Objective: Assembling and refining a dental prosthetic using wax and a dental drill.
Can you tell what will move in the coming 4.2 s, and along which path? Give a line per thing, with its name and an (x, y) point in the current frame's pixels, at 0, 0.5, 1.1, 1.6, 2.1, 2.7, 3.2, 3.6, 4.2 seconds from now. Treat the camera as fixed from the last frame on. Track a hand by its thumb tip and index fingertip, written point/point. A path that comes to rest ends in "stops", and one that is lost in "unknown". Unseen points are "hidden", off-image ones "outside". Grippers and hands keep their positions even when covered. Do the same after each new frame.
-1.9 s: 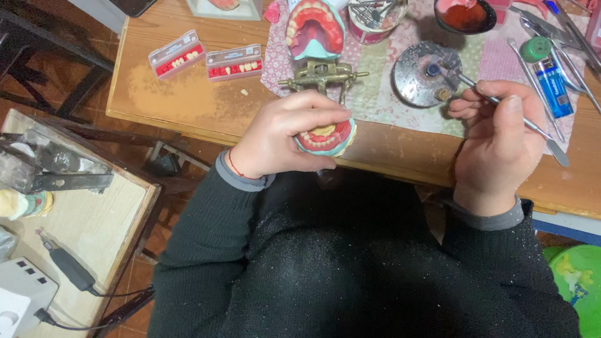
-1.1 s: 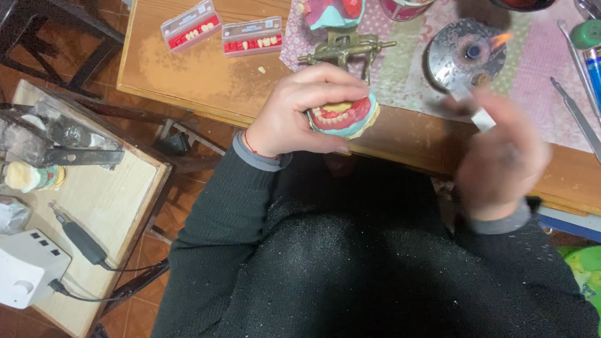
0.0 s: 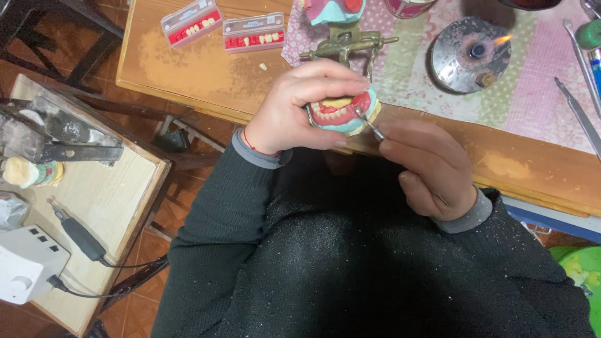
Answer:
brass articulator with upper and lower wax denture models: (345, 47) (345, 47) (349, 48) (348, 47) (352, 59) stops
double-ended metal wax spatula: (385, 141) (379, 142) (538, 86) (533, 104) (527, 101) stops
small ivory artificial tooth: (262, 67) (262, 67) (262, 67) (262, 67) (262, 67) (262, 67) (300, 100) (336, 132) (388, 178)
left hand: (343, 139)/(363, 89) (343, 139)/(364, 90) (350, 134)/(374, 82) (350, 130)/(371, 82) (243, 64)/(240, 63) (259, 69)/(259, 62) (277, 66)/(272, 63) (376, 173)/(385, 161) (387, 183)/(381, 174)
right hand: (400, 169)/(388, 144) (392, 170)/(379, 146) (528, 112)/(538, 89) (529, 114)/(531, 106) (551, 128)/(536, 124) (497, 118)/(491, 122) (475, 129)/(471, 128) (379, 161)/(374, 159) (385, 173)/(390, 172)

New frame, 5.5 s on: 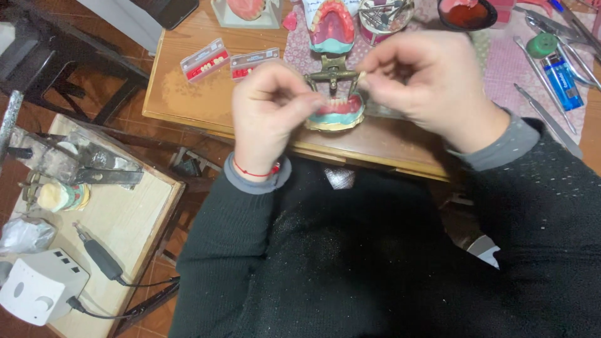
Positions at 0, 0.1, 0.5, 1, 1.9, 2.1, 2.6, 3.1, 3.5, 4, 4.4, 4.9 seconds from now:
brass articulator with upper and lower wax denture models: (333, 75) (333, 75) (336, 69) (335, 68) (339, 68) (339, 69) (341, 68) (337, 70) (337, 70) (338, 70) (339, 70) (344, 69)
small ivory artificial tooth: (362, 76) (358, 93) (352, 99) (352, 99) (354, 100) (354, 101) (356, 102) (355, 101) (353, 101) (354, 102) hidden hidden
left hand: (323, 102)/(312, 96) (316, 104)/(288, 92) (342, 142)/(327, 71) (344, 143)/(327, 70) (344, 146)/(329, 72) (346, 146)/(332, 73) (347, 147)/(332, 72) (346, 145)/(329, 72) (347, 143)/(331, 73) (350, 143)/(330, 71) (341, 127)/(321, 58) (348, 41)/(327, 14)
right hand: (365, 81)/(366, 68) (363, 98)/(358, 90) (358, 98)/(350, 99) (359, 101)/(349, 100) (359, 106)/(350, 104) (360, 106)/(351, 105) (361, 107)/(350, 108) (366, 102)/(356, 101) (363, 104)/(355, 103) (365, 104)/(359, 100) (391, 89)/(376, 71) (349, 132)/(376, 70)

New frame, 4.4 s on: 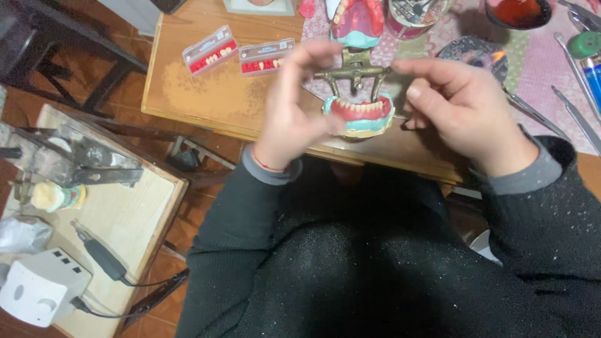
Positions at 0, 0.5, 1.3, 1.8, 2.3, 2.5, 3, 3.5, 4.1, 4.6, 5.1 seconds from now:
brass articulator with upper and lower wax denture models: (356, 72) (360, 68) (372, 102) (376, 106) (372, 106) (373, 108) (376, 109) (376, 110) (378, 110) (383, 99) (390, 95)
left hand: (356, 134)/(337, 58) (363, 35)/(340, 4) (361, 102)/(381, 60) (354, 180)/(397, 73) (367, 155)/(385, 72) (366, 156)/(382, 76) (367, 159)/(382, 79) (367, 160)/(383, 78) (364, 166)/(383, 75) (376, 114)/(395, 26) (390, 114)/(388, 37)
right hand: (412, 91)/(395, 70) (363, 138)/(394, 69) (375, 154)/(408, 65) (376, 157)/(401, 76) (370, 158)/(401, 122) (366, 157)/(394, 126) (367, 160)/(390, 128) (366, 159)/(392, 127) (371, 158)/(405, 125) (378, 160)/(402, 111) (402, 130)/(391, 123)

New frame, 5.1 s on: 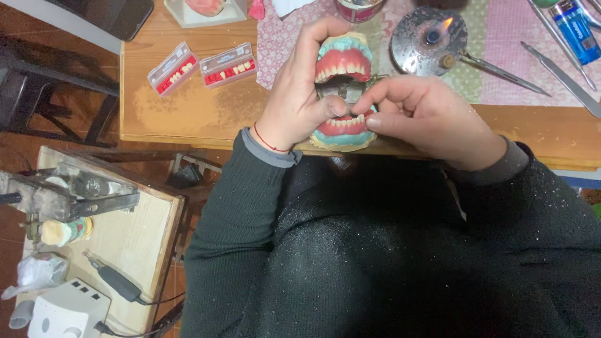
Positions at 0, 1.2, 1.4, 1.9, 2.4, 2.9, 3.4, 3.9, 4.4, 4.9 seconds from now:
brass articulator with upper and lower wax denture models: (344, 91) (344, 91) (343, 93) (342, 88) (329, 82) (329, 59) (333, 55) (327, 59) stops
double-ended metal wax spatula: (502, 73) (502, 73) (502, 73) (501, 77) (493, 94) (514, 55) (536, 28) (545, 12) (440, 116) (515, 65)
left hand: (341, 111)/(335, 31) (346, 108)/(334, 30) (336, 108)/(334, 24) (338, 80)/(330, 25) (320, 70)/(299, 25) (311, 50)/(278, 16) (314, 50)/(281, 22) (312, 54)/(276, 19) (312, 53)/(283, 28) (312, 55)/(281, 30)
right hand: (368, 121)/(358, 116) (364, 121)/(354, 123) (370, 127)/(351, 111) (504, 85)/(527, 84) (473, 95)/(495, 62) (530, 43)/(501, 58) (569, 21)/(522, 40) (574, 22)/(526, 35) (463, 114)/(430, 118) (540, 68)/(501, 69)

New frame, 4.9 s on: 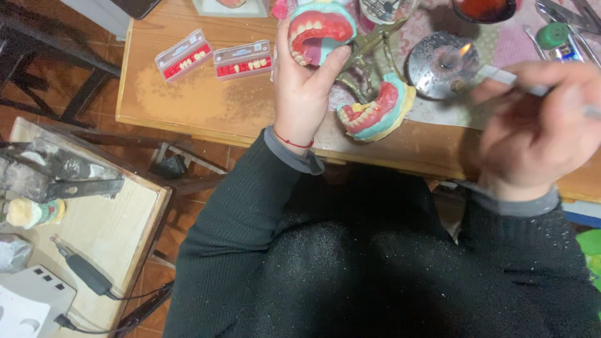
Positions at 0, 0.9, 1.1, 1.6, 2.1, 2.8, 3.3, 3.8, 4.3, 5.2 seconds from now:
double-ended metal wax spatula: (535, 88) (540, 71) (542, 70) (546, 79) (462, 135) (457, 151) (537, 85) (573, 43) (454, 132) (446, 154)
left hand: (345, 50)/(318, 20) (345, 51)/(313, 11) (344, 51)/(315, 17) (345, 48)/(312, 13) (344, 50)/(306, 6) (346, 49)/(320, 18) (346, 47)/(323, 22) (343, 44)/(318, 18) stops
right hand: (559, 93)/(521, 91) (552, 72)/(520, 80) (552, 70)/(520, 78) (553, 78)/(519, 90) (476, 141)/(454, 127) (456, 152)/(441, 139) (555, 87)/(517, 86) (597, 57)/(552, 51) (482, 142)/(446, 128) (453, 163)/(439, 142)

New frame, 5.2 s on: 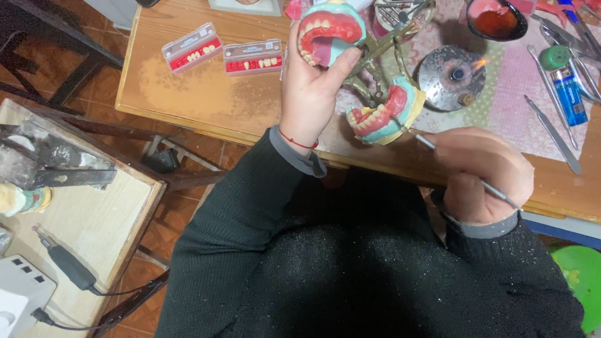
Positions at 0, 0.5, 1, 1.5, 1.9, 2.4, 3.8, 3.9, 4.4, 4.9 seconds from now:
double-ended metal wax spatula: (458, 164) (463, 153) (460, 154) (538, 94) (530, 98) (534, 98) (453, 158) (465, 149) (457, 135) (455, 143)
right hand: (462, 173)/(446, 153) (473, 171)/(453, 142) (468, 170)/(450, 142) (560, 91)/(523, 94) (552, 94)/(515, 98) (555, 96)/(517, 99) (447, 152)/(433, 140) (465, 153)/(442, 137) (475, 141)/(441, 137) (470, 144)/(439, 138)

